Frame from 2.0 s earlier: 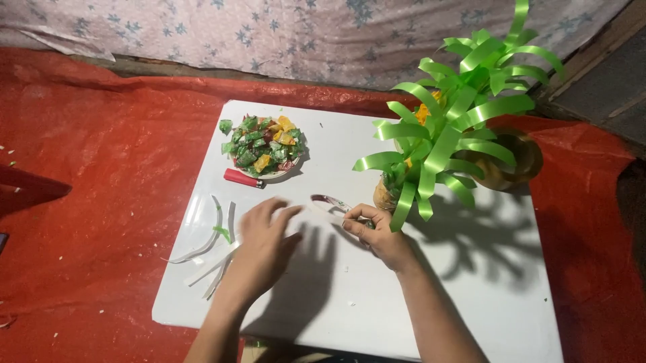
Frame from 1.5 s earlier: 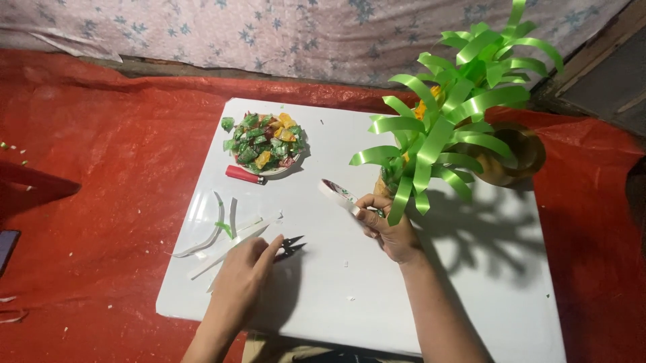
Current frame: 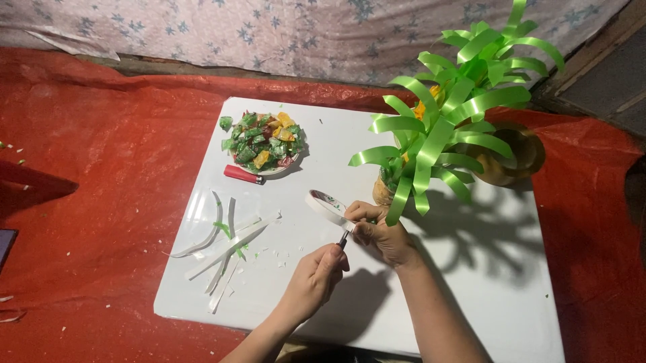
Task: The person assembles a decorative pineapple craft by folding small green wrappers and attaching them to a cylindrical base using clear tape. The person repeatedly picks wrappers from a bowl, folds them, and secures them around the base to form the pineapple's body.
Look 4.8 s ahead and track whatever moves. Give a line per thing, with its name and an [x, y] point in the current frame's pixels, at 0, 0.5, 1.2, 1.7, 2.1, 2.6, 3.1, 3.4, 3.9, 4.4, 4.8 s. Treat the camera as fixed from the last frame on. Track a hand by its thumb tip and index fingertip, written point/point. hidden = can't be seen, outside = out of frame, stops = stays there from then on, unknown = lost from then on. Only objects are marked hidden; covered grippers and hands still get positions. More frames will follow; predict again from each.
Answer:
white tape roll: [328, 207] [326, 207] [324, 208] [323, 208] [326, 210] [338, 204] [317, 225] stops
maroon thread snips: [338, 249] [342, 247] [343, 248] [341, 247] [340, 247] [262, 257] [186, 315] stops
folded green wrapper: hidden hidden hidden hidden hidden hidden [359, 253] [360, 264] [358, 269] [356, 264] [345, 247]
left hand: [336, 245]/[341, 274] [337, 243]/[341, 275] [337, 243]/[341, 275] [335, 243]/[342, 277] [336, 246]/[346, 271] [278, 263]/[263, 240] [322, 268]/[330, 257] [331, 279]/[327, 271] [328, 289]/[330, 279] [321, 287]/[314, 289] [334, 248]/[326, 224]
right hand: [355, 225]/[347, 227] [354, 228]/[346, 228] [354, 228]/[344, 227] [353, 228]/[344, 225] [358, 224]/[342, 225] [337, 229]/[335, 218] [332, 261]/[325, 241] [332, 273]/[325, 251] [327, 287]/[319, 250] [326, 282]/[324, 235] [354, 269]/[371, 206]

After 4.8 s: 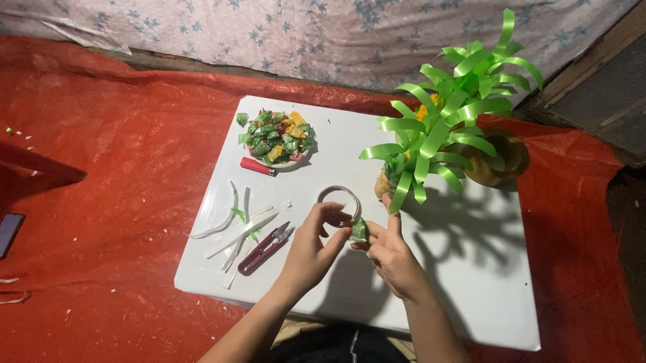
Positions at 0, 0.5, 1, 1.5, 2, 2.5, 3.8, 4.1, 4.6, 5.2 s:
folded green wrapper: [358, 231] [355, 225] [349, 225] [290, 189] [291, 206] [294, 206] [368, 215] [369, 217] [370, 217] [363, 226]
left hand: [350, 230]/[343, 208] [355, 231]/[343, 194] [348, 228]/[333, 182] [284, 188]/[254, 152] [286, 208]/[263, 171] [288, 208]/[262, 169] [337, 248]/[346, 217] [349, 255]/[361, 236] [352, 257]/[364, 235] [356, 275]/[359, 231]
right hand: [366, 253]/[383, 195] [370, 241]/[368, 204] [346, 237]/[346, 240] [336, 263]/[336, 267] [286, 272]/[281, 269] [295, 272]/[299, 231] [369, 233]/[369, 237] [370, 235]/[371, 241] [369, 236]/[372, 244] [362, 242]/[364, 249]

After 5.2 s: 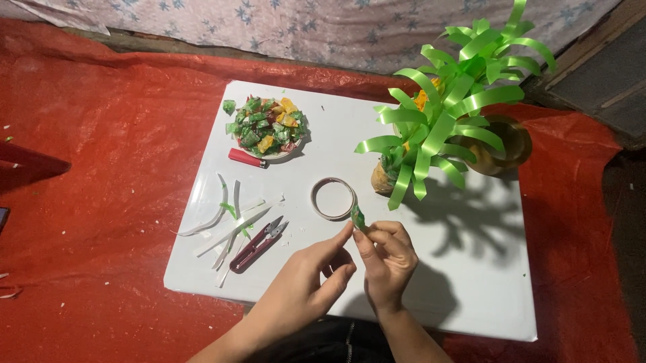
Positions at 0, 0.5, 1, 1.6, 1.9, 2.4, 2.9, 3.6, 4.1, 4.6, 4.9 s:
folded green wrapper: [358, 217] [350, 219] [355, 225] [361, 216] [360, 221] [361, 225] [363, 224] [358, 222] [368, 225] [350, 274] [357, 294]
left hand: [351, 269]/[354, 222] [341, 223]/[341, 189] [348, 228]/[342, 199] [344, 226]/[347, 229] [345, 228]/[346, 231] [349, 237]/[347, 237] [350, 236]/[347, 235] [342, 236]/[339, 237] [256, 225]/[260, 213] [348, 272]/[360, 259] [356, 292]/[358, 287]
right hand: [358, 233]/[359, 240] [354, 240]/[350, 233] [356, 240]/[353, 236] [361, 236]/[360, 240] [355, 237]/[355, 241] [358, 238]/[359, 248] [358, 238]/[357, 242] [360, 238]/[358, 242] [386, 237]/[375, 240] [363, 273]/[346, 258] [362, 289]/[352, 296]

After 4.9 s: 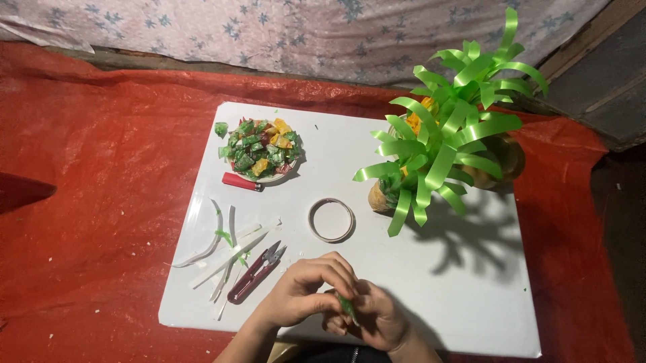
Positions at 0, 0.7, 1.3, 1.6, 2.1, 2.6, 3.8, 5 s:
folded green wrapper: [347, 308] [296, 240] [330, 234] [348, 235] [365, 231] [367, 232] [371, 232] [366, 225]
unfinished pineapple craft with ribbon leaves: [400, 178] [393, 173] [369, 199] [367, 204] [370, 206] [370, 206] [364, 208] [371, 205]
left hand: [345, 306]/[348, 300] [289, 242]/[293, 229] [324, 239]/[320, 212] [344, 240]/[342, 223] [356, 237]/[360, 220] [357, 236]/[362, 220] [350, 248]/[357, 237] [350, 259]/[368, 237]
right hand: [353, 301]/[344, 308] [376, 207]/[396, 182] [380, 238]/[354, 218] [378, 235]/[353, 222] [378, 241]/[360, 222] [378, 241]/[362, 220] [386, 242]/[352, 221] [379, 235]/[364, 212]

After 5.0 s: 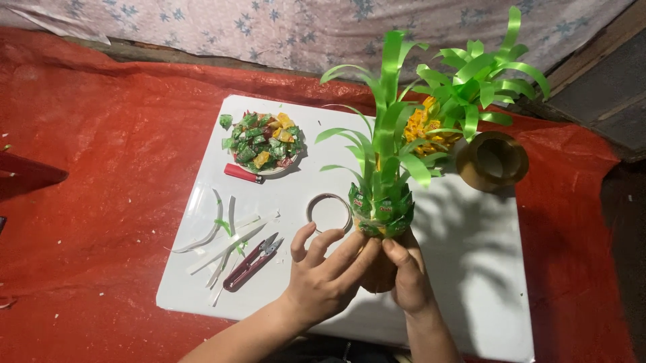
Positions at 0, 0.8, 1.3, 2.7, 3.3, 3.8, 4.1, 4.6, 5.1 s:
unfinished pineapple craft with ribbon leaves: [382, 209] [384, 199] [391, 202] [391, 211] [388, 204] [392, 206] [394, 204] [390, 203] [388, 203]
left hand: [357, 262]/[376, 241] [336, 265]/[357, 264] [348, 257]/[359, 247] [370, 240]/[357, 249] [343, 254]/[352, 255] [345, 253]/[357, 243] [353, 233]/[360, 225] [367, 231]/[358, 235] [363, 238]/[354, 245]
right hand: [387, 240]/[373, 215] [407, 223]/[358, 221] [406, 239]/[369, 217] [377, 238]/[372, 225] [415, 237]/[372, 210] [397, 246]/[378, 213] [380, 240]/[386, 198] [377, 232]/[399, 188] [375, 235]/[386, 210]

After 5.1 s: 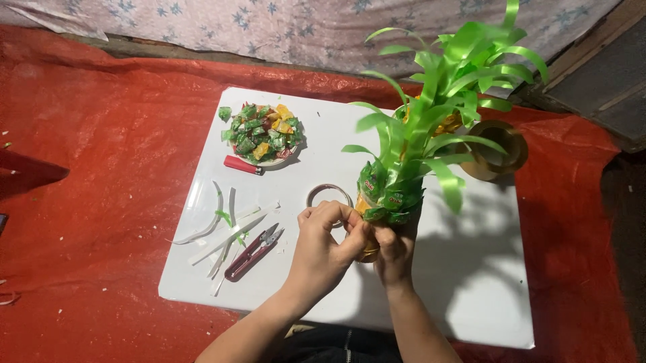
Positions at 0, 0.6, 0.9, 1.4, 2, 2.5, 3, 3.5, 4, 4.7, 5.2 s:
white tape roll: [329, 202] [329, 202] [329, 202] [329, 202] [329, 202] [329, 202] [329, 202] [329, 202] [332, 205] [313, 195] [321, 196]
unfinished pineapple craft with ribbon leaves: [391, 194] [385, 199] [382, 196] [404, 196] [396, 196] [407, 199] [401, 185] [376, 186] [391, 181] [394, 180] [398, 178]
left hand: [366, 228]/[357, 235] [371, 231]/[356, 238] [351, 228]/[343, 229] [379, 257]/[390, 233] [391, 274]/[400, 245] [365, 303]/[384, 286] [393, 289]/[376, 238] [383, 304]/[347, 239] [358, 250]/[347, 209] [346, 248]/[319, 203] [337, 243]/[332, 205]
right hand: [378, 226]/[389, 201] [382, 234]/[394, 185] [392, 231]/[375, 201] [430, 231]/[402, 197] [439, 224]/[356, 203] [450, 224]/[388, 178] [457, 223]/[390, 184] [353, 252]/[380, 192] [368, 213]/[370, 192] [364, 205]/[378, 191] [375, 211]/[392, 190]

